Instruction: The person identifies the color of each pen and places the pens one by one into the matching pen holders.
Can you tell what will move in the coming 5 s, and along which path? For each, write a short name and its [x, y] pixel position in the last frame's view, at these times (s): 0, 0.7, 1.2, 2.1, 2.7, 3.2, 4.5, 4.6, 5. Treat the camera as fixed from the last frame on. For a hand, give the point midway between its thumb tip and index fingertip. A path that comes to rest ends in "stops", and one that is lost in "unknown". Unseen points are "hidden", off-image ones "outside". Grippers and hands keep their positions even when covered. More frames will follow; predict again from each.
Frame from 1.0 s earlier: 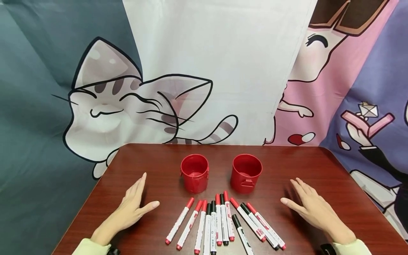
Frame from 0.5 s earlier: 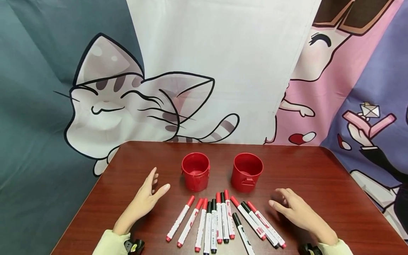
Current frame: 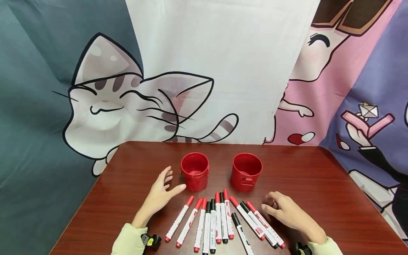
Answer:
red-capped white marker: [266, 225] [266, 225] [263, 224] [261, 222] [253, 204] [252, 195] [241, 183] [238, 180] [225, 168]
left hand: [176, 177] [187, 172] [191, 172] stops
right hand: [263, 206] [257, 211] [257, 217] [257, 219] [251, 203] [252, 194] [242, 183] [239, 180] [224, 168]

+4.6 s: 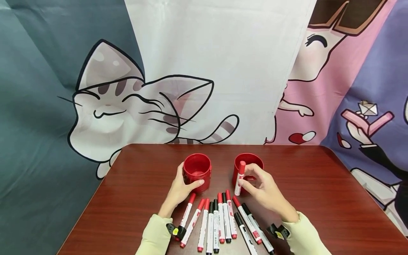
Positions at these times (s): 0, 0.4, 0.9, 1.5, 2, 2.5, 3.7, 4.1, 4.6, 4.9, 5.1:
red-capped white marker: [240, 179] [227, 168] [210, 158] [199, 159] [194, 166] [192, 169] stops
right hand: [240, 179] [226, 167] [209, 156] [198, 158] [193, 167] [191, 172] [191, 174] [192, 176] [203, 175] [214, 184] [221, 192]

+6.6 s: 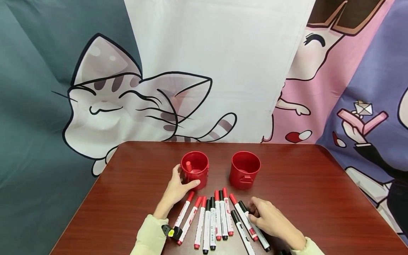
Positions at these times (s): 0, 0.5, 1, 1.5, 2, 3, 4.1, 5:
black-capped white marker: [254, 227] [254, 227] [254, 227] [256, 224] [256, 223] [259, 222] [272, 177] [258, 152]
left hand: [189, 173] [182, 185] [204, 200] [226, 190] [234, 174] [245, 167] [244, 169] [240, 169]
right hand: [249, 215] [251, 216] [251, 219] [254, 223] [254, 222] [256, 218] [273, 173] [259, 150]

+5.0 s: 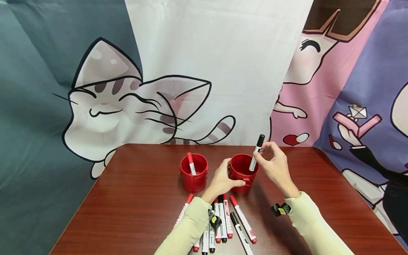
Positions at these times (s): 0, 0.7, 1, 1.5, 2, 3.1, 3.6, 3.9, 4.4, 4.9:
black-capped white marker: [256, 154] [244, 160] [241, 164] [239, 164] [238, 164] [235, 165] stops
left hand: [239, 171] [239, 171] [239, 171] [240, 171] [240, 171] [235, 172] [229, 165] [212, 158] [185, 164] [188, 169]
right hand: [258, 151] [245, 159] [242, 164] [238, 167] [237, 167] [242, 176] [236, 191] [236, 197] [239, 206] [239, 209]

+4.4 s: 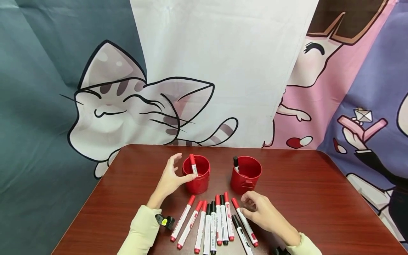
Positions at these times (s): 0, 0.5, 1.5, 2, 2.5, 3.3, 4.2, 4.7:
red-capped white marker: [245, 222] [245, 222] [243, 222] [245, 221] [242, 211] [231, 192] [211, 173] [201, 159]
left hand: [187, 165] [190, 170] stops
right hand: [241, 208] [241, 211] [239, 217] [240, 216] [239, 205] [231, 189] [210, 170] [200, 156]

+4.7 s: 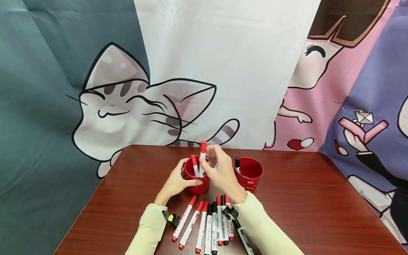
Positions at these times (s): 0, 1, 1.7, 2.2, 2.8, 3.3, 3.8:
red-capped white marker: [203, 159] [198, 167] [196, 169] [196, 171] [205, 171] stops
right hand: [202, 156] [197, 165] [195, 169] [195, 170] [209, 169] [243, 167] [252, 165]

